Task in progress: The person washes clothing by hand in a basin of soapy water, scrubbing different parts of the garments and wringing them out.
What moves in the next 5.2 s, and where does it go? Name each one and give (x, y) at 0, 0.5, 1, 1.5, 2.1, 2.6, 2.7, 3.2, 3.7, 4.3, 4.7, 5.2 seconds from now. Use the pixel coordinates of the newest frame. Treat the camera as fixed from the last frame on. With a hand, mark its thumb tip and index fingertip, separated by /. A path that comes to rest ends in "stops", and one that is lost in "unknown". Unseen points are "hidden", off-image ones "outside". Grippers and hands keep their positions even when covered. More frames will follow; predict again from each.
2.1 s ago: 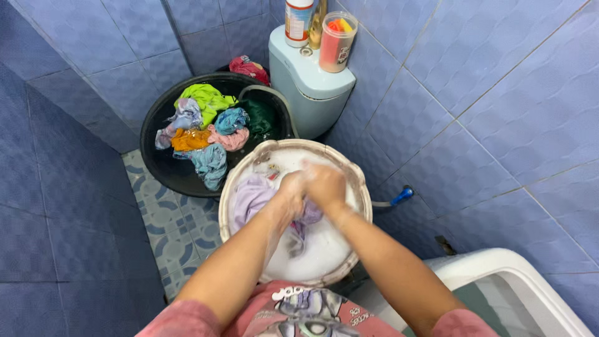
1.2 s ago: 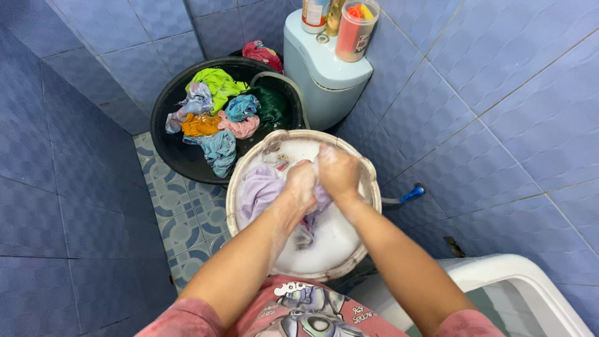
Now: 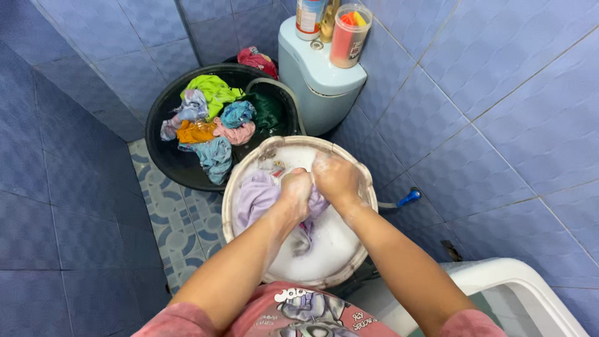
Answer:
lavender cartoon-print garment: (279, 201) (301, 195) (298, 206) (300, 198) (282, 207) (283, 205) (291, 204) (305, 189) (270, 204) (289, 213) (260, 224) (259, 205)
left hand: (313, 179)/(309, 179) (308, 148)/(318, 149) (325, 185)/(314, 188) (293, 149)/(312, 165) (321, 164)/(328, 171) (324, 159)/(325, 167) (327, 157)/(326, 165) (326, 163)/(335, 170) (308, 179)/(320, 188) (296, 203)/(288, 202) (303, 213)/(297, 212) (292, 202)/(293, 204)
right hand: (312, 160)/(318, 169) (330, 179)/(330, 162) (341, 181)/(335, 180) (340, 182)/(325, 183) (324, 157)/(324, 161) (311, 167)/(314, 172) (330, 148)/(331, 156) (376, 127)/(352, 128) (309, 168)/(306, 172) (307, 194)/(328, 194) (305, 227)/(311, 230) (311, 218)/(317, 219)

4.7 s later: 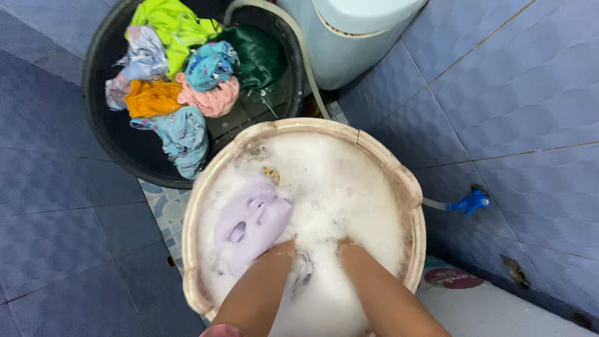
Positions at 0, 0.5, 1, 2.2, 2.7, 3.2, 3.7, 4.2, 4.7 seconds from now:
lavender cartoon-print garment: (257, 223) (251, 208) (266, 225) (300, 236) (269, 245) (300, 252) (310, 249) (248, 256) (264, 236)
left hand: (315, 211)/(307, 205) (297, 209)/(300, 209) (317, 193)/(323, 193) (291, 220)/(306, 198) (319, 211)/(328, 207) (305, 232)/(311, 226) (319, 248)/(321, 234) (294, 216)/(321, 221) (293, 228)/(301, 225)
right hand: (318, 225)/(326, 226) (325, 221)/(334, 221) (317, 174)/(317, 190) (334, 208)/(334, 209) (301, 208)/(299, 211) (366, 178)/(351, 188) (380, 221)/(356, 216) (282, 230)/(288, 217) (308, 182)/(314, 187)

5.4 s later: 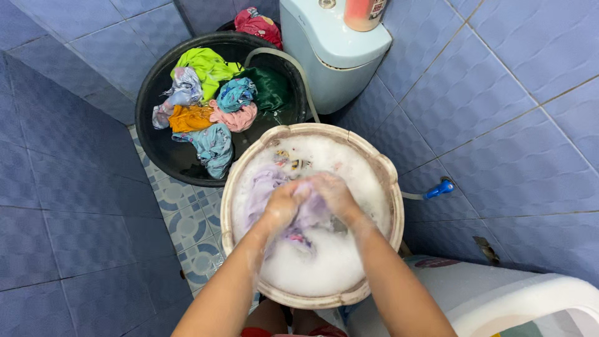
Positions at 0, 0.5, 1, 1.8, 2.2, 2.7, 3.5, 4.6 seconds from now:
lavender cartoon-print garment: (295, 208) (282, 206) (303, 200) (283, 204) (300, 181) (285, 183) (291, 179) (310, 187)
left hand: (307, 192)/(309, 186) (312, 181)/(317, 181) (296, 172)/(309, 175) (317, 174)/(322, 177) (319, 172)/(322, 164) (311, 168)/(318, 165) (325, 212)/(306, 195) (311, 172)/(316, 179)
right hand: (317, 185)/(316, 187) (296, 181)/(305, 187) (335, 187)/(333, 174) (320, 157)/(324, 164) (326, 146)/(321, 139) (296, 181)/(303, 175) (332, 181)/(333, 174) (349, 159)/(357, 137)

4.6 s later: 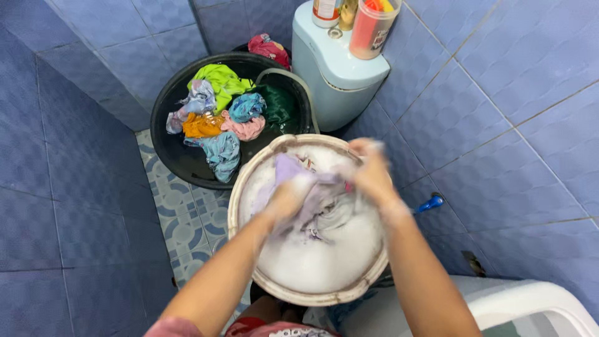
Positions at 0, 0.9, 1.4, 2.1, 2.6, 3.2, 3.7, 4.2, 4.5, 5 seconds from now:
lavender cartoon-print garment: (307, 192) (305, 174) (326, 172) (294, 192) (316, 190) (370, 127) (321, 212) (325, 225) (322, 218) (309, 226)
left hand: (309, 178)/(313, 186) (350, 200)/(353, 190) (323, 175)/(326, 151) (297, 163)/(315, 168) (356, 129)/(350, 137) outside (309, 166)/(335, 181) (313, 187)/(323, 196) (314, 221)/(314, 208) (320, 185)/(323, 188)
right hand: (343, 168)/(351, 150) (343, 106)/(332, 127) (367, 125)/(360, 135) (299, 167)/(311, 157) (350, 184)/(354, 156) (497, 29)/outside (323, 193)/(323, 181) (303, 181)/(304, 185) (378, 153)/(373, 158) (330, 184)/(325, 174)

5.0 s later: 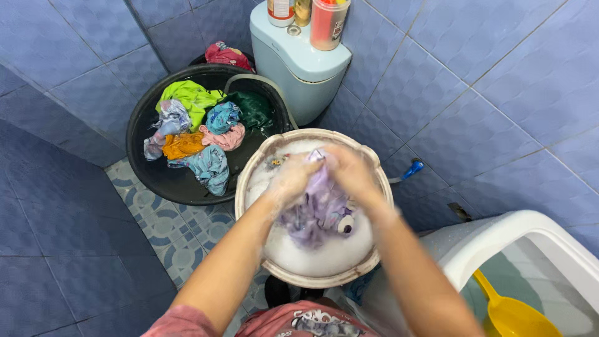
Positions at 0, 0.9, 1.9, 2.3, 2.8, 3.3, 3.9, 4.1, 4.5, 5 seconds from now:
lavender cartoon-print garment: (318, 204) (322, 219) (313, 258) (314, 225) (329, 216) (321, 197) (335, 196) (343, 167) (323, 178) (333, 218)
left hand: (321, 164)/(322, 167) (317, 178)/(327, 182) (308, 218)/(303, 221) (316, 183)/(315, 187) (302, 168)/(317, 171) (295, 146)/(307, 159) (331, 187)/(322, 177) (315, 185)/(315, 176) (308, 115)/(317, 108) (320, 157)/(324, 162)
right hand: (330, 160)/(323, 153) (330, 161)/(332, 162) (322, 215)/(325, 202) (318, 193)/(321, 180) (306, 173)/(309, 176) (330, 166)/(322, 166) (332, 120)/(339, 134) (387, 84)/(390, 91) (321, 183)/(318, 170) (324, 138)/(326, 149)

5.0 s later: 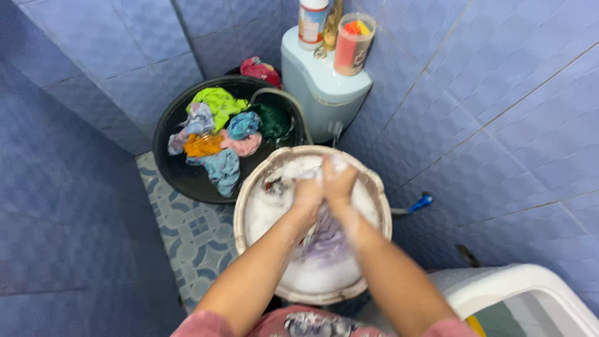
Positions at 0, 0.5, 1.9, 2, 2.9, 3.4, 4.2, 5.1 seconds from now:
lavender cartoon-print garment: (323, 234) (320, 211) (351, 171) (351, 158) (293, 221) (289, 222) (296, 217) (305, 231)
left hand: (320, 173)/(324, 178) (314, 142)/(318, 150) (316, 121)/(331, 112) (317, 94)/(337, 79) (256, 194)/(270, 204) (255, 204)/(264, 209) (264, 199)/(282, 199) (292, 193)/(310, 199)
right hand: (322, 155)/(325, 166) (324, 176)/(320, 173) (410, 82)/(374, 95) (426, 57)/(384, 66) (345, 209)/(348, 208) (334, 222)/(336, 222) (331, 197)/(329, 193) (288, 199)/(288, 187)

